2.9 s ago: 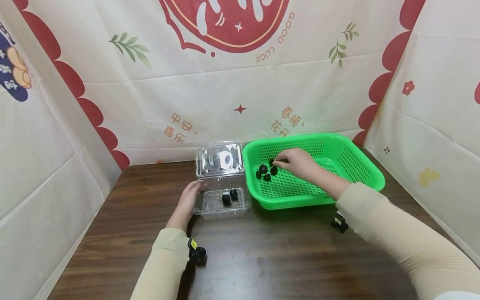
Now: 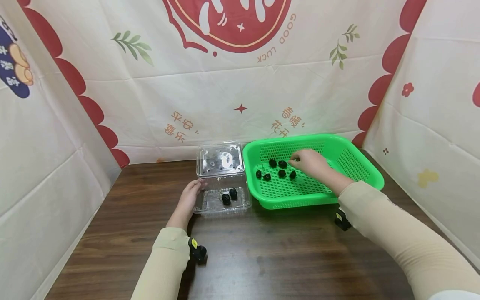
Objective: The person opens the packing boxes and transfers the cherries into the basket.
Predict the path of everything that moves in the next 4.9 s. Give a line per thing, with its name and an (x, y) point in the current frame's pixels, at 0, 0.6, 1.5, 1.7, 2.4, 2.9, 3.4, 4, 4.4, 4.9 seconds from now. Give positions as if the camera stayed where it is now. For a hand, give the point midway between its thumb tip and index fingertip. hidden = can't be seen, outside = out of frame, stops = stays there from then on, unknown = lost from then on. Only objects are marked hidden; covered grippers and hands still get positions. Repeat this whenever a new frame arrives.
right hand: (296, 163) (281, 166) (261, 177) (256, 177) (243, 185) (236, 190) (233, 191) (231, 194) (233, 196) (232, 201)

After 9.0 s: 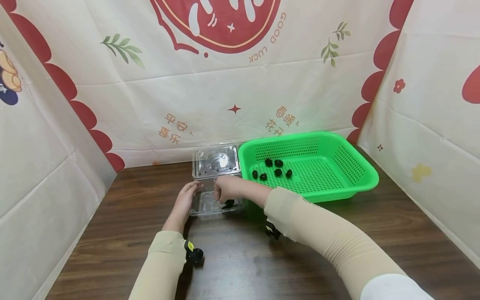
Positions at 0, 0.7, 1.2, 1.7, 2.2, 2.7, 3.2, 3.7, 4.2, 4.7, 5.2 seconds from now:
pair of dark cherries: (227, 204) (226, 203) (223, 195) (230, 183) (243, 177) (255, 175) (270, 175) (275, 180) (276, 183) stops
right hand: (228, 203) (230, 198) (229, 189) (235, 175) (248, 170) (261, 168) (276, 169) (281, 173) (282, 176) stops

